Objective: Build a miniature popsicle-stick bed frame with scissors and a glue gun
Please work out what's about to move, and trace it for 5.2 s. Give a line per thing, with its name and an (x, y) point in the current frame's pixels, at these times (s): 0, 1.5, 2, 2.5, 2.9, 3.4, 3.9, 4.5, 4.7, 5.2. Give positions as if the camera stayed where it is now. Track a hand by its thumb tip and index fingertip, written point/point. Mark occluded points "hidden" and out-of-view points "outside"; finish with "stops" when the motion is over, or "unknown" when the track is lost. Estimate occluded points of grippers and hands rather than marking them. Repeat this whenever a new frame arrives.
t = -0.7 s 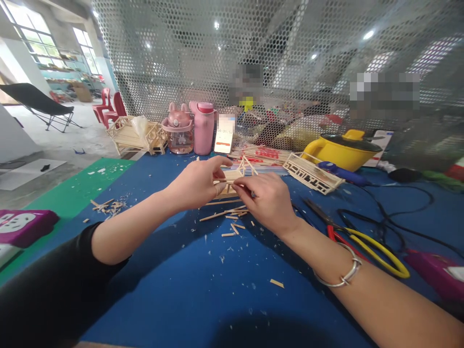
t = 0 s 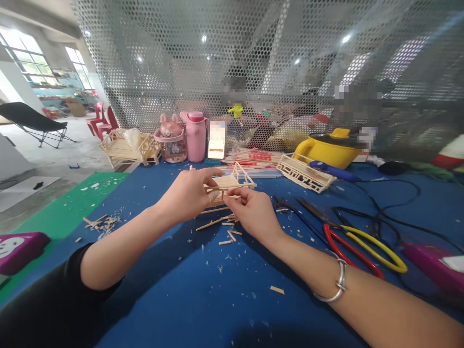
left hand: (216, 191)/(225, 173) (217, 190)/(223, 171) (216, 190)/(223, 169) (192, 159)/(191, 149) (194, 188)/(188, 174) (195, 193)/(190, 176) (197, 193)/(190, 175) (218, 193)/(222, 167) stops
right hand: (225, 197)/(225, 197) (223, 195)/(219, 196) (223, 195)/(220, 195) (235, 199)/(229, 192) (230, 189)/(225, 192) (224, 197)/(222, 193) stops

